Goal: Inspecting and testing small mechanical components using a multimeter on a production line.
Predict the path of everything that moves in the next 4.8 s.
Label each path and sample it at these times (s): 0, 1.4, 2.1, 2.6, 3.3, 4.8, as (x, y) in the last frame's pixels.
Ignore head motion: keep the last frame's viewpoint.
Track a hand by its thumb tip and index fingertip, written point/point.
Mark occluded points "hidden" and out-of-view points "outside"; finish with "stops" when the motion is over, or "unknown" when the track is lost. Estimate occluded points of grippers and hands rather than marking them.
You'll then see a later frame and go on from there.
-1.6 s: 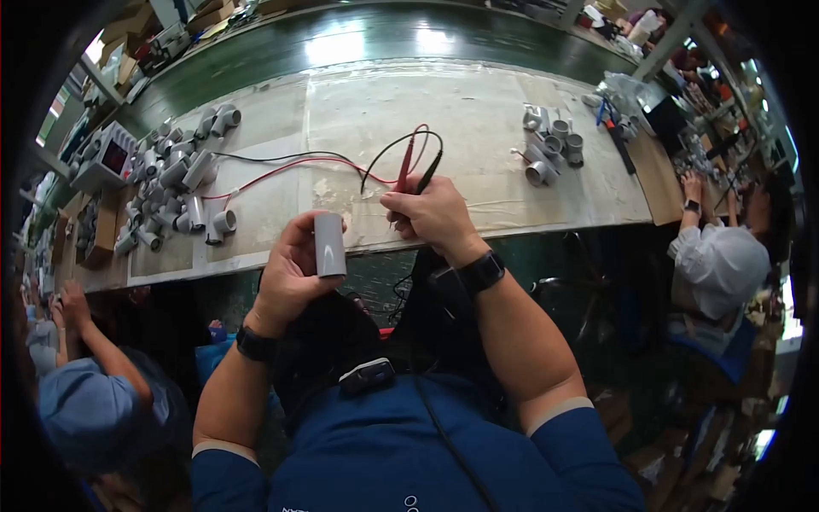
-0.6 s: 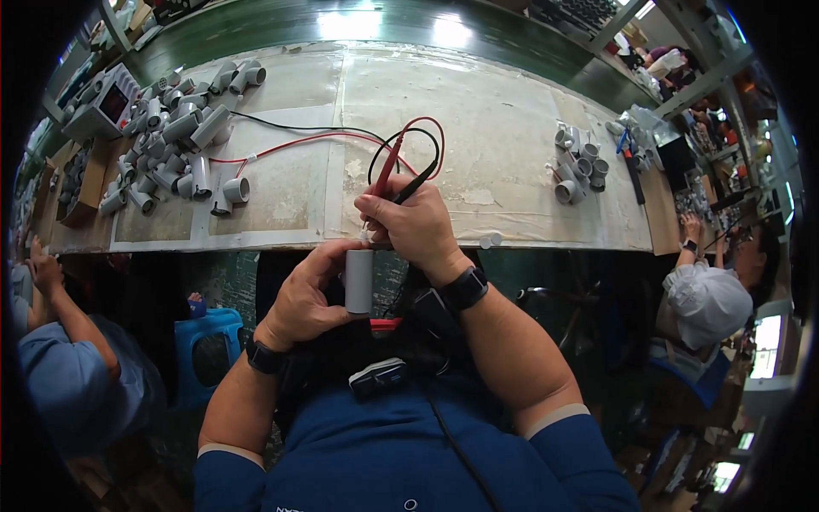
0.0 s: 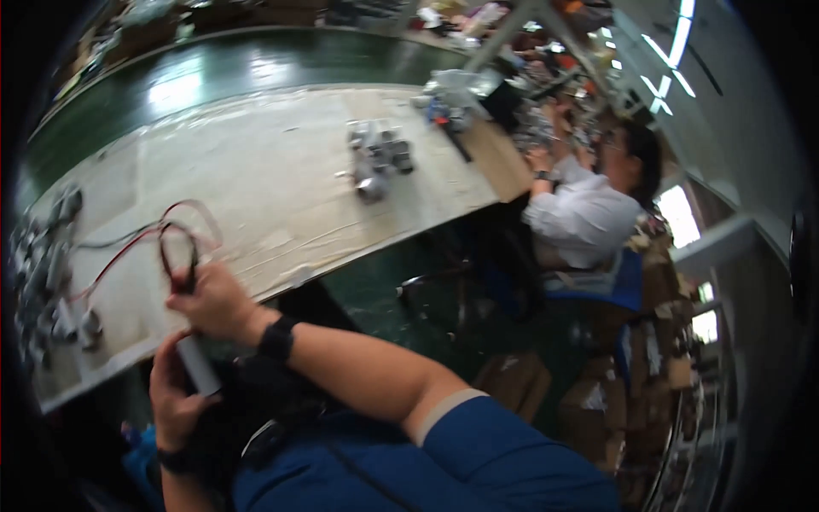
red and black test probes: (186, 279) (192, 263) (272, 216) (249, 225) (255, 223) (202, 253)
gray cylindrical component: (198, 365) (194, 340) hidden hidden hidden hidden
gray cylindrical component: (370, 166) (370, 166) (370, 166) (375, 159) (188, 294) (158, 312)
left hand: (219, 399)/(181, 330) (216, 376)/(187, 311) unknown
right hand: (172, 302)/(177, 300) (177, 279)/(185, 282) (257, 237)/(262, 241) (264, 228)/(252, 224) (246, 241)/(252, 238) (177, 268)/(180, 269)

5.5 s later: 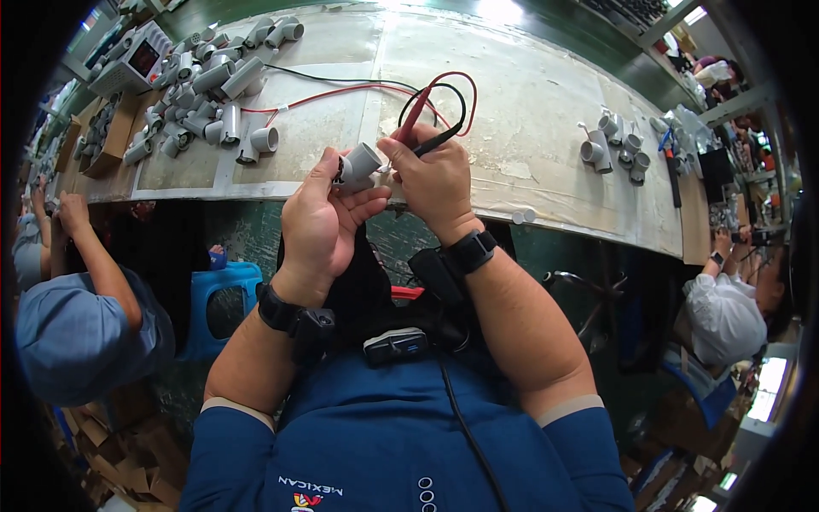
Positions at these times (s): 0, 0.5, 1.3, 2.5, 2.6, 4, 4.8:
red and black test probes: (416, 134) (413, 135) (422, 139) (485, 151) (503, 149) (500, 141) (468, 144)
gray cylindrical component: (357, 166) (349, 167) (355, 167) (153, 153) hidden hidden hidden
gray cylindrical component: (595, 152) (595, 152) (595, 152) (595, 152) (595, 152) (404, 144) (413, 153)
left hand: (327, 150)/(356, 156) (368, 179)/(357, 161) (376, 177)/(363, 164) (161, 150)/(145, 150) (171, 131)/(152, 124) (413, 158)/(409, 129) (422, 175)/(415, 142)
right hand: (383, 141)/(390, 147) (382, 143)/(391, 147) (387, 144)/(394, 148) (460, 162)/(465, 172) (472, 161)/(476, 173) (469, 138)/(465, 145) (439, 145)/(438, 150)

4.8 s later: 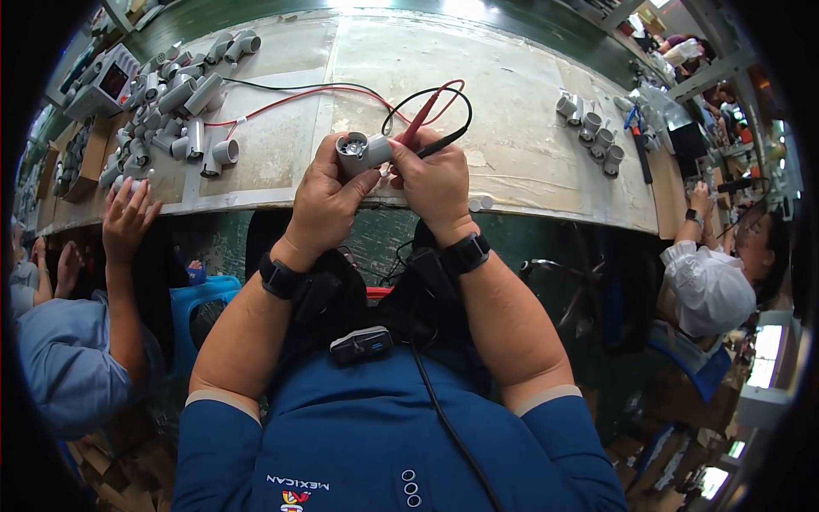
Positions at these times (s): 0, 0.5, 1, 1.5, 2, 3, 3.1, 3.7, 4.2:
red and black test probes: (418, 138) (419, 139) (419, 137) (424, 143) (444, 136) (460, 133) (462, 135) (442, 105) (390, 138)
gray cylindrical component: (363, 152) (363, 154) (365, 153) (367, 156) (333, 153) hidden hidden hidden hidden
bunch of four gray components: (591, 131) (591, 131) (591, 131) (591, 131) (591, 131) (591, 131) (591, 131) (596, 151) (487, 90)
left hand: (375, 172)/(366, 141) (374, 172)/(365, 142) (377, 170)/(368, 144) (383, 179)/(374, 151) (351, 172)/(334, 136) (390, 110)/(394, 91) (422, 106)/(427, 86) (601, 178)/(616, 160) (522, 106)/(519, 93)
right hand: (391, 142)/(390, 147) (390, 142)/(389, 148) (392, 142)/(391, 147) (394, 143)/(395, 152) (416, 131)/(414, 137) (445, 142)/(444, 152) (444, 142)/(443, 152) (455, 160)/(447, 132) (393, 158)/(398, 153)

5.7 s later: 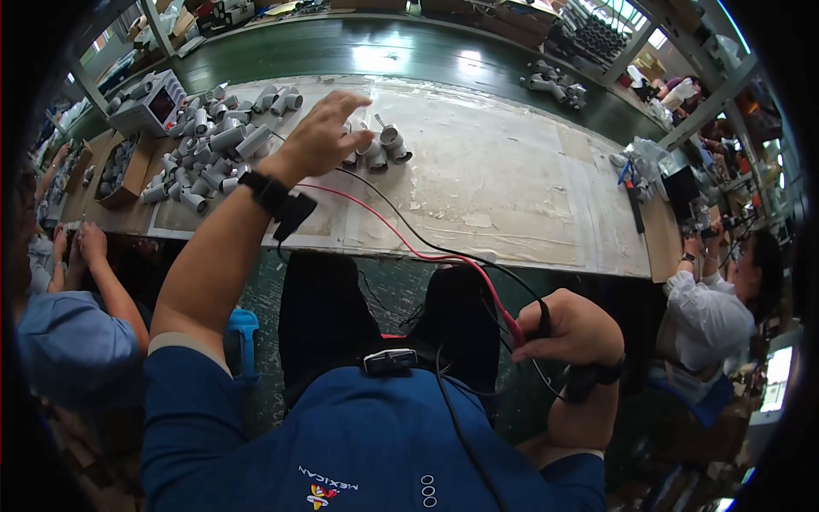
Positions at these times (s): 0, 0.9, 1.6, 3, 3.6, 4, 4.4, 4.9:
red and black test probes: (527, 326) (503, 236) stops
bunch of gray cylindrical components: (555, 84) (555, 84) (555, 84) (464, 48) (447, 61) (409, 66) (427, 58) (423, 69)
gray cylindrical component: hidden hidden hidden (451, 66) (429, 56) (368, 68) stops
gray cylindrical component: hidden hidden hidden hidden hidden hidden (444, 154) (467, 163)
left hand: (370, 141)/(370, 105) (348, 234)/(353, 202) (351, 234)/(355, 197) (353, 249)/(350, 211) (356, 248)/(355, 212) (354, 249)/(353, 211) (346, 213)/(340, 181) (404, 73)/(408, 60)
right hand: (515, 358)/(516, 346) (533, 211)/(542, 202) (504, 215)/(521, 227) (466, 55)/(476, 38) (452, 61)/(440, 50) (417, 81)/(394, 74) (441, 82)/(435, 65) (442, 82)/(429, 62)

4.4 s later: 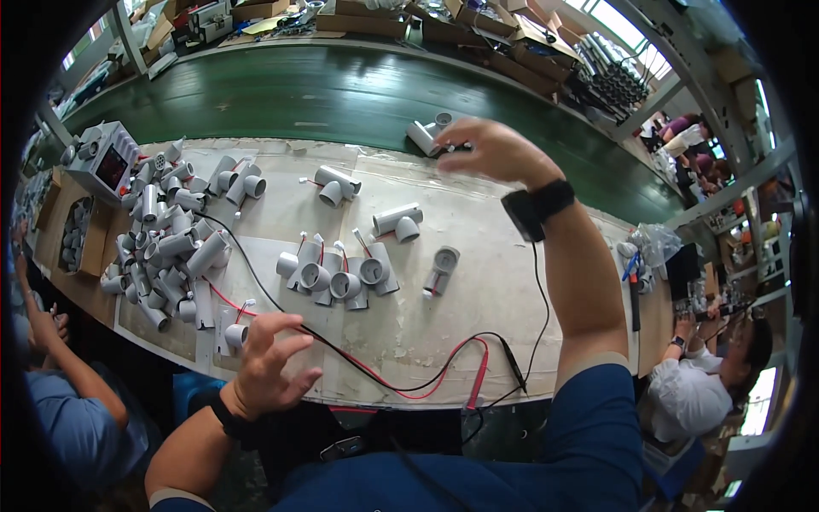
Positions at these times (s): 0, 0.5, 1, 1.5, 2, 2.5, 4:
bunch of gray cylindrical components: (433, 133) (424, 133) (423, 194) (391, 222) stops
gray cylindrical component: (442, 271) (468, 286) stops
gray cylindrical component: hidden hidden (540, 340) (540, 340) (542, 341) (442, 283) (439, 279)
left hand: (326, 369)/(317, 334) (400, 139)/(407, 118) (398, 185)/(423, 183) (322, 185)/(347, 161) (336, 311)/(363, 284) (334, 371)/(353, 351) (341, 375)/(352, 350)
right hand: (448, 173)/(441, 141) (446, 151)/(432, 118) (459, 209)/(437, 177) (472, 242)/(457, 201) (543, 353)/(538, 316) (475, 291)/(490, 256) (487, 370)/(493, 365)

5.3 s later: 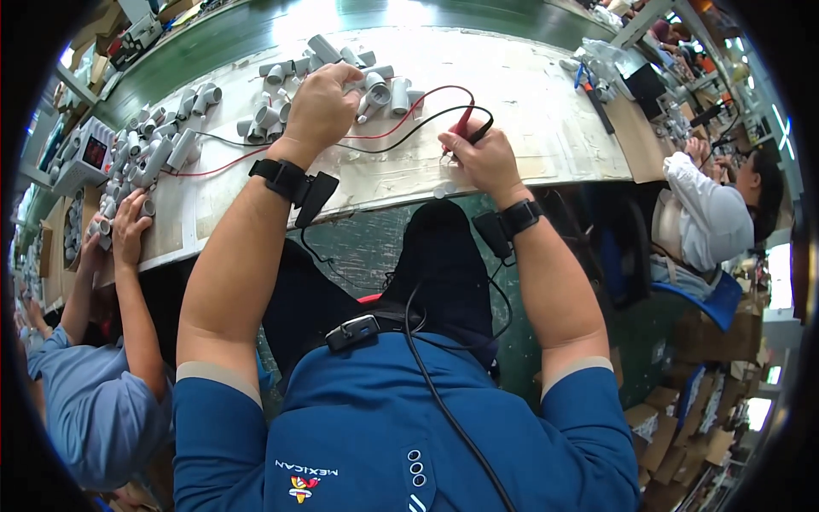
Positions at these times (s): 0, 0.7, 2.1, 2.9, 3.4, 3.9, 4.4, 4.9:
red and black test probes: (466, 131) (465, 133) (373, 134) (359, 153) (352, 156) (349, 160) (347, 165) (353, 169)
gray cylindrical component: (404, 96) (412, 75) (379, 112) stops
gray cylindrical component: (375, 90) hidden (294, 188) (294, 196) (293, 198) (294, 199) (294, 198) (301, 205)
left hand: (364, 89)/(364, 73) (401, 90)/(399, 55) (314, 203)/(293, 168) (316, 201)/(289, 210) (314, 201)/(288, 212) (314, 202)/(291, 209) stops
right hand: (444, 133)/(449, 139) (438, 136)/(443, 144) (353, 146)/(359, 155) (333, 156)/(337, 167) (325, 165)/(331, 173) (323, 169)/(332, 177) (320, 175)/(332, 183) (328, 178)/(336, 184)

